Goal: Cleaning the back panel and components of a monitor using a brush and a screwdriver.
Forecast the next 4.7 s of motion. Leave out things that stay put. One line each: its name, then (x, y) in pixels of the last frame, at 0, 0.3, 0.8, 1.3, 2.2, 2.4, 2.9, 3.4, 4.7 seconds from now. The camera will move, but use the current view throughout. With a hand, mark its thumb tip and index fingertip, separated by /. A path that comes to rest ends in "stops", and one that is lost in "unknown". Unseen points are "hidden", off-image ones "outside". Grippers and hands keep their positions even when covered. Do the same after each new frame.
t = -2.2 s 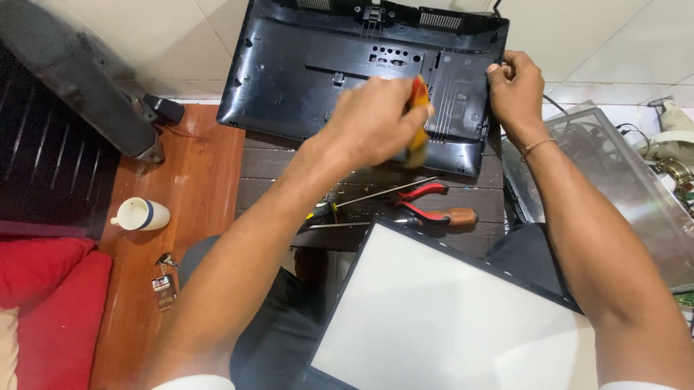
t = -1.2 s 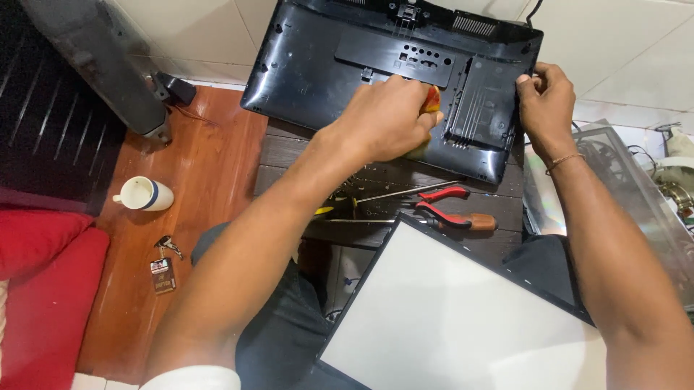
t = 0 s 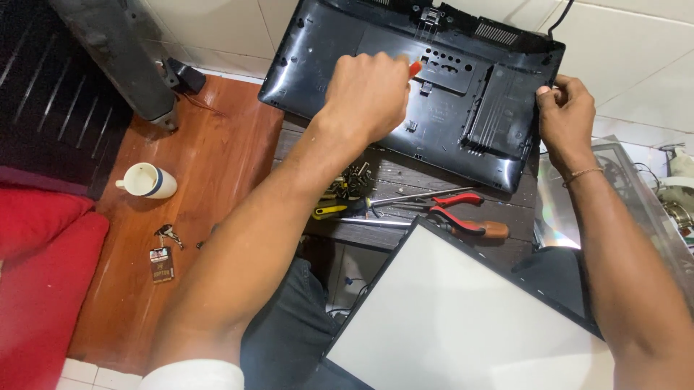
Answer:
yellow paintbrush with red handle tip: (412, 74) (417, 87) (368, 81) (297, 14) (305, 16) (298, 9) (304, 12) (330, 41) (444, 82)
left hand: (401, 81)/(393, 82) (431, 89)/(407, 89) (377, 62)/(356, 81) (286, 33)/(283, 28) (310, 20)/(301, 15) (308, 13)/(287, 10) (305, 20)/(298, 15) (324, 25)/(316, 41) (449, 81)/(435, 85)

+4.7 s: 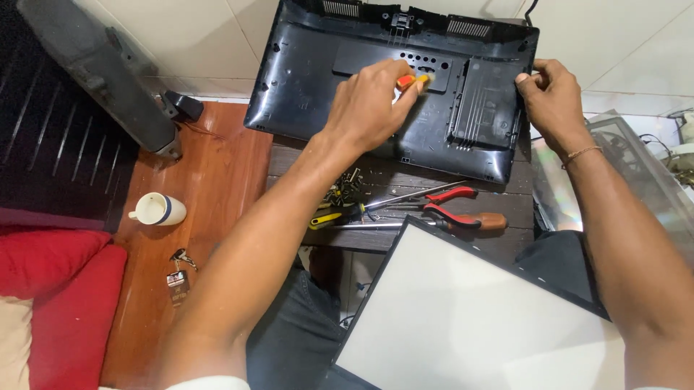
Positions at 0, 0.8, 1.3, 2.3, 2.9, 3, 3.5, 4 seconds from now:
yellow paintbrush with red handle tip: (415, 82) (435, 135) (459, 139) (485, 132) (466, 135) (460, 117) (403, 108) (396, 111)
left hand: (420, 81)/(408, 86) (430, 126)/(417, 137) (457, 138)/(444, 147) (493, 117)/(475, 135) (477, 116)/(458, 134) (472, 92)/(441, 120) (417, 96)/(403, 102) (408, 90)/(384, 108)

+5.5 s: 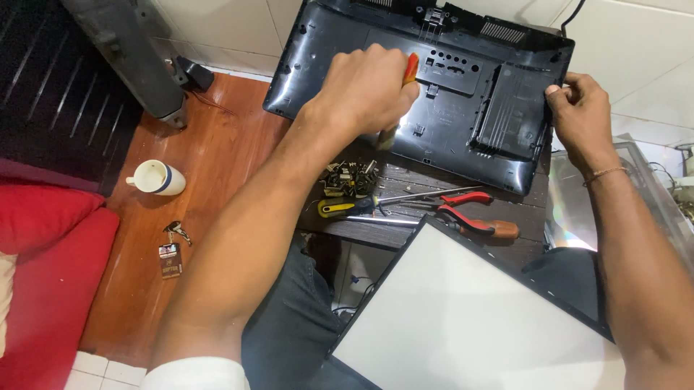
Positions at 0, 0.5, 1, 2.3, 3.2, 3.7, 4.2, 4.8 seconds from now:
yellow paintbrush with red handle tip: (401, 97) (405, 68) (409, 95) (455, 112) (422, 81) (390, 51) (394, 50) (387, 52)
left hand: (412, 82)/(384, 95) (405, 76)/(384, 82) (425, 78)/(395, 88) (468, 100)/(445, 113) (433, 71)/(424, 83) (392, 56)/(377, 63) (394, 54)/(380, 73) (392, 57)/(387, 55)

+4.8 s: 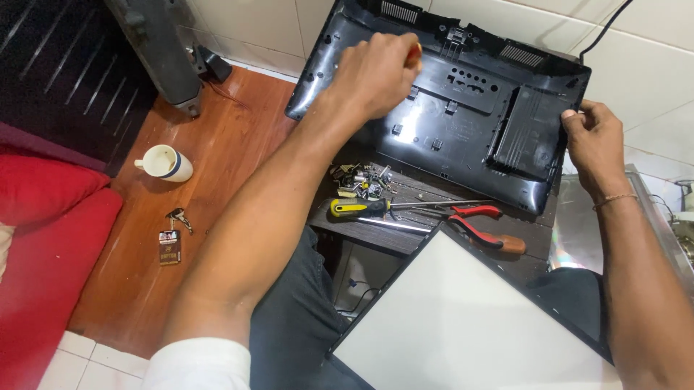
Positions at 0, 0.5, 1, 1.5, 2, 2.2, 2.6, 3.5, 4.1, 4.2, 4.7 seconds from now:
yellow paintbrush with red handle tip: (414, 60) (408, 72) (371, 21) (385, 16) (387, 25) (373, 37) (399, 28) (450, 90) (472, 82) (488, 96) (501, 113)
left hand: (418, 65)/(413, 63) (415, 78)/(411, 85) (377, 27)/(364, 27) (391, 5)/(377, 10) (393, 31)/(380, 25) (379, 24)/(364, 31) (410, 30)/(396, 35) (459, 89)/(444, 93) (475, 83)/(460, 87) (495, 101)/(477, 100) (499, 110)/(489, 106)

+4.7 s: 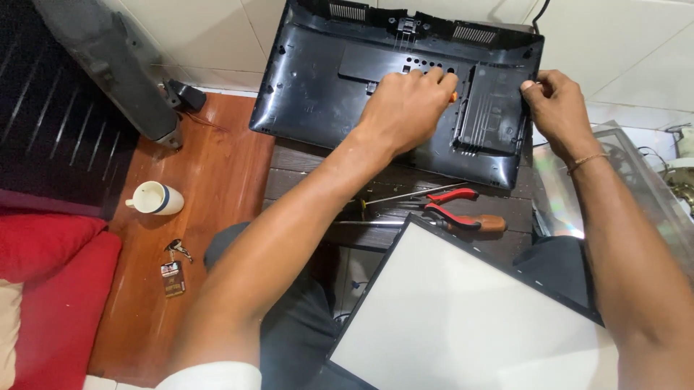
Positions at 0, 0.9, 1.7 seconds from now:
yellow paintbrush with red handle tip: (452, 97) (282, 8) (273, 81)
left hand: (450, 95)/(439, 92) (291, 2)/(281, 8) (316, 64)/(300, 52)

